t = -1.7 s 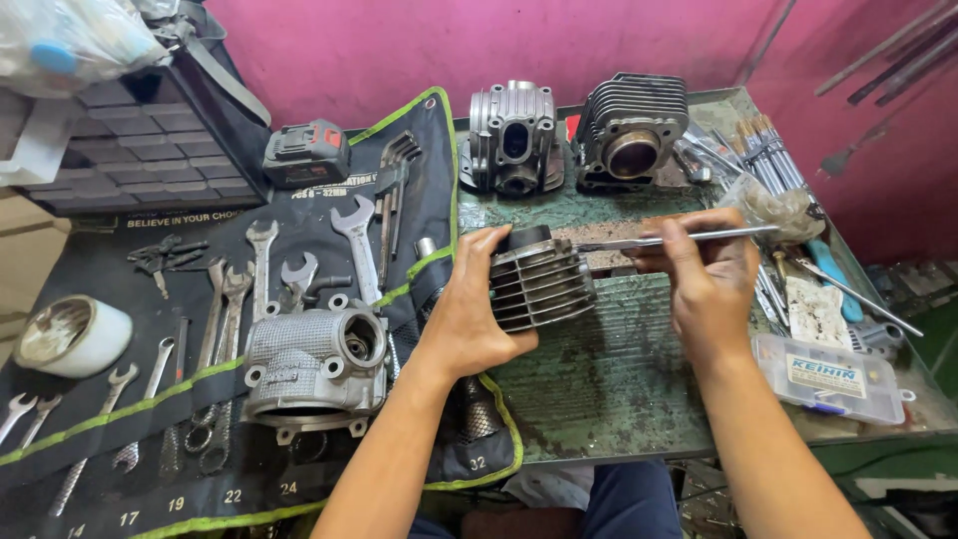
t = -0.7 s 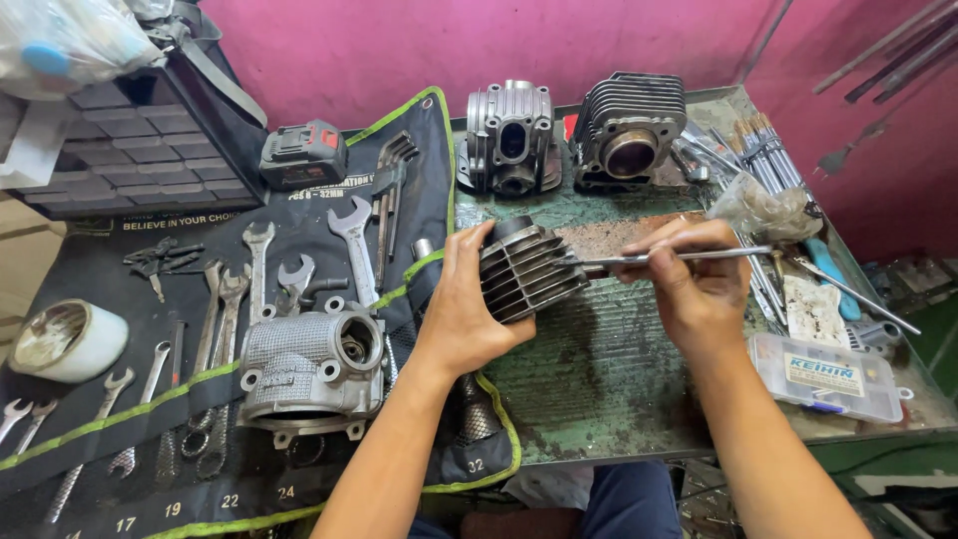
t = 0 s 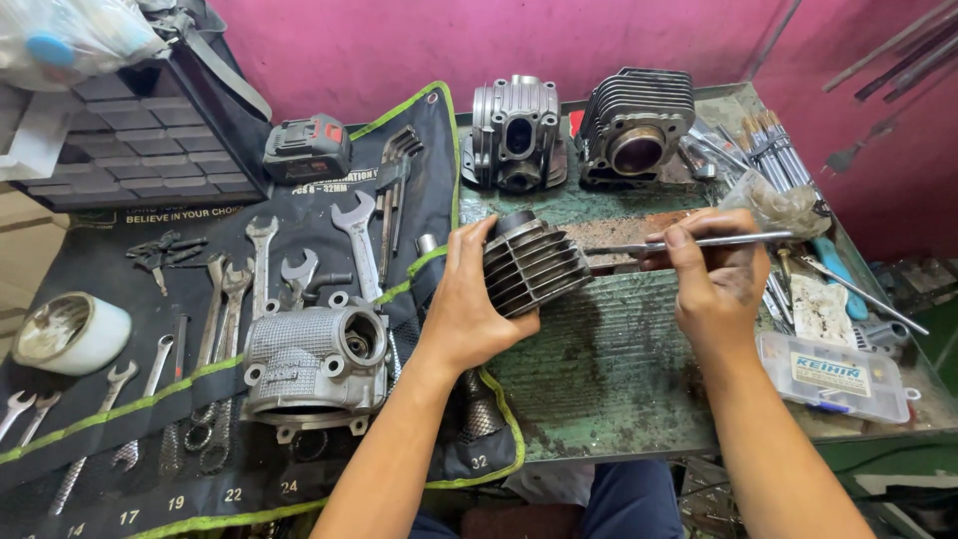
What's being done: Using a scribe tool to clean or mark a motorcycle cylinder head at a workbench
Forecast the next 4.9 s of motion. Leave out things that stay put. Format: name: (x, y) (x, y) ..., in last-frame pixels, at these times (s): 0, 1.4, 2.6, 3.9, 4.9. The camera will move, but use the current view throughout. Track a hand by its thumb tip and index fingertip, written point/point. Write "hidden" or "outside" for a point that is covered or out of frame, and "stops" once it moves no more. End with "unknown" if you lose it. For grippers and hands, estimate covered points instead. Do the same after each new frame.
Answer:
thin silver-handled scribe tool: (686, 244) (677, 252) (664, 247) (686, 245) (671, 243)
right hand: (677, 228)/(694, 234) (670, 236)/(685, 239) (652, 232)/(663, 239) (682, 230)/(695, 236) (659, 226)/(669, 234)

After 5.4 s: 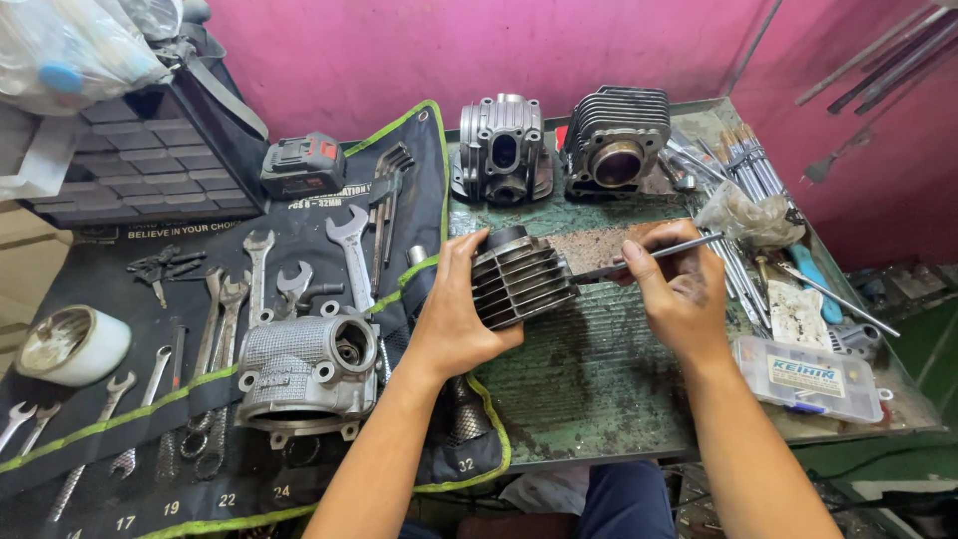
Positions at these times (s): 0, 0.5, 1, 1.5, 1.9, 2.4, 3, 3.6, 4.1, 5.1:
thin silver-handled scribe tool: (647, 258) (671, 271) (660, 307) (637, 305) (636, 295) (638, 295) (669, 266) (651, 292) (641, 295) (631, 291)
right hand: (638, 240)/(649, 246) (658, 259)/(669, 262) (637, 303)/(649, 299) (609, 302)/(624, 299) (610, 290)/(625, 287) (607, 298)/(618, 296) (658, 262)/(667, 261) (635, 285)/(647, 282) (620, 290)/(634, 286) (608, 285)/(619, 282)

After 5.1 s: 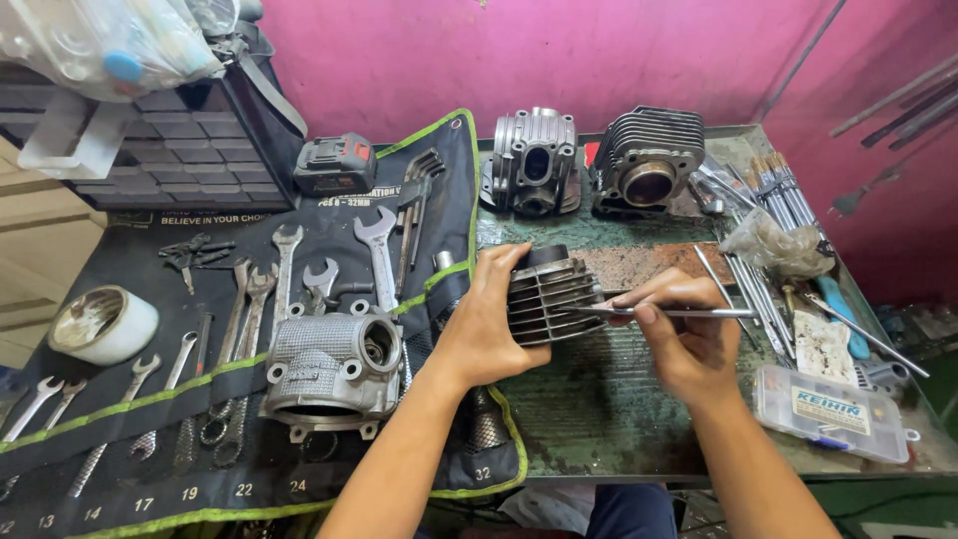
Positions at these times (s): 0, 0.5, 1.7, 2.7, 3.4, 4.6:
dark finned engine cylinder: (551, 296) (551, 296) (551, 297) (562, 305) (558, 304) (569, 330)
thin silver-handled scribe tool: (663, 311) (664, 317) (646, 342) (667, 332) (679, 297) (732, 345)
left hand: (542, 349)/(530, 244) (541, 353)/(532, 246) (541, 349)/(531, 244) (551, 359)/(550, 249) (550, 359)/(543, 250) (552, 373)/(561, 273)
right hand: (640, 304)/(651, 302) (636, 308)/(653, 305) (617, 337)/(630, 331) (638, 324)/(653, 319) (656, 290)/(671, 283) (721, 334)/(735, 331)

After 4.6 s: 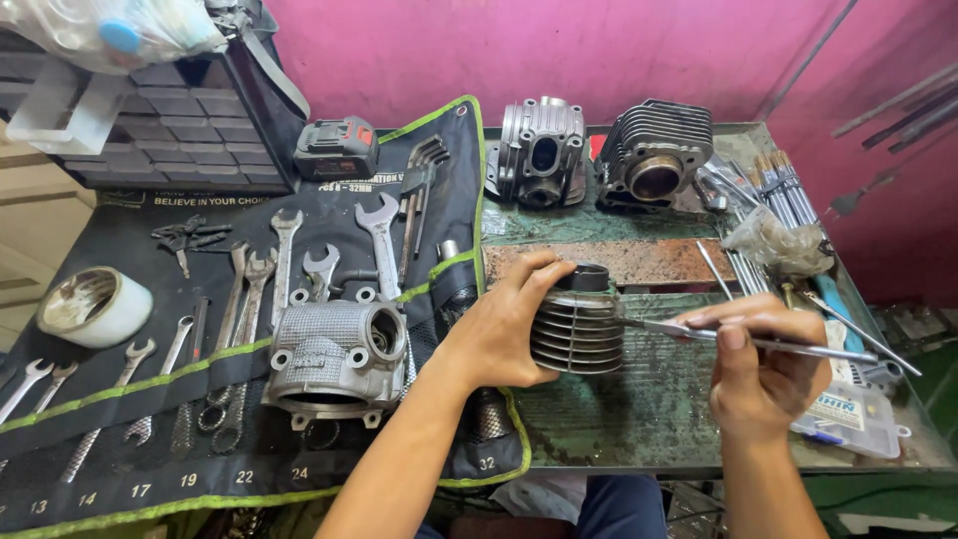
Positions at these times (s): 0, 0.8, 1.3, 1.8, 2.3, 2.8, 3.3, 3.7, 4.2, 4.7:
dark finned engine cylinder: (578, 322) (559, 295) (556, 286) (550, 269) (548, 270) (548, 275) (552, 283) (555, 294) (569, 301) (565, 303)
thin silver-handled scribe tool: (745, 340) (709, 347) (710, 299) (652, 342) (695, 315) (685, 310) (694, 310) (683, 325) (726, 340) (705, 349)
left hand: (559, 364)/(573, 265) (550, 350)/(545, 242) (550, 339)/(535, 236) (556, 320)/(515, 224) (545, 317)/(514, 224) (540, 328)/(519, 229) (540, 334)/(525, 229) (540, 341)/(546, 232) (549, 350)/(551, 253) (535, 341)/(563, 249)
right hand: (735, 329)/(748, 327) (690, 337)/(707, 336) (705, 287)/(710, 286) (619, 338)/(631, 334) (678, 305)/(692, 312) (657, 300)/(669, 304) (666, 299)/(677, 305) (652, 312)/(662, 316) (701, 323)/(719, 328) (679, 338)/(693, 338)

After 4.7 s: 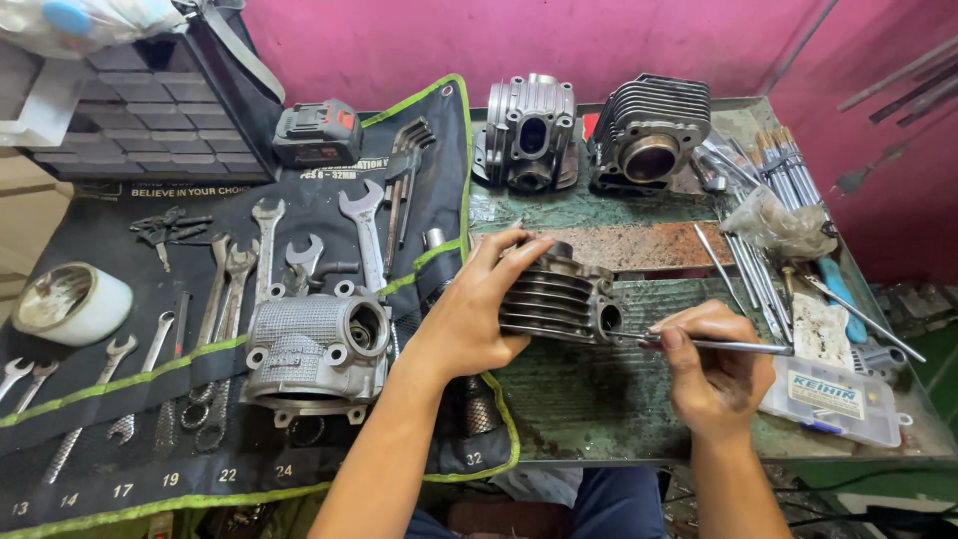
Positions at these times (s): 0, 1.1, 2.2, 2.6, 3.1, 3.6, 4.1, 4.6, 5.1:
thin silver-handled scribe tool: (699, 343) (698, 271) (678, 306) (700, 286) (711, 284) (710, 278) (709, 285) (739, 268) (723, 266)
left hand: (523, 335)/(551, 239) (527, 326)/(529, 225) (519, 324)/(526, 221) (528, 333)/(533, 231) (521, 335)/(537, 235) (521, 335)/(540, 237) (521, 335)/(542, 239) (530, 337)/(550, 249) (530, 343)/(554, 247)
right hand: (672, 331)/(687, 331) (680, 265)/(691, 261) (630, 300)/(649, 301) (671, 277)/(687, 276) (673, 274)/(693, 278) (682, 261)/(700, 268) (673, 270)/(694, 278) (721, 248)/(741, 259) (705, 245)/(724, 255)

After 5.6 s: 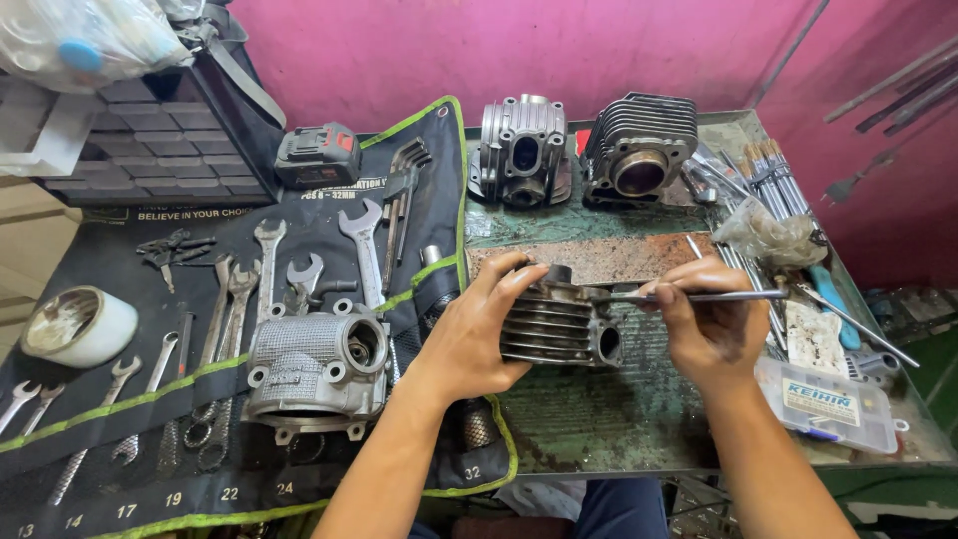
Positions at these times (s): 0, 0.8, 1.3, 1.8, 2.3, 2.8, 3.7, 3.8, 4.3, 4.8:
dark finned engine cylinder: (557, 320) (550, 312) (549, 305) (550, 306) (546, 302) stops
thin silver-handled scribe tool: (690, 296) (705, 278) (715, 270) (708, 269) (678, 309) (698, 320) (694, 322) (669, 322) (697, 316) (697, 286)
left hand: (525, 356)/(546, 265) (517, 352)/(536, 258) (513, 349)/(527, 255) (516, 349)/(531, 256) (514, 348)/(524, 249) (513, 346)/(523, 247) (512, 345)/(520, 248) stops
right hand: (655, 287)/(677, 291) (685, 257)/(696, 268) (707, 250)/(717, 263) (703, 249)/(714, 260) (638, 302)/(655, 306) (667, 313)/(677, 312) (662, 313)/(673, 313) (623, 313)/(640, 316) (669, 308)/(681, 306) (682, 267)/(697, 274)

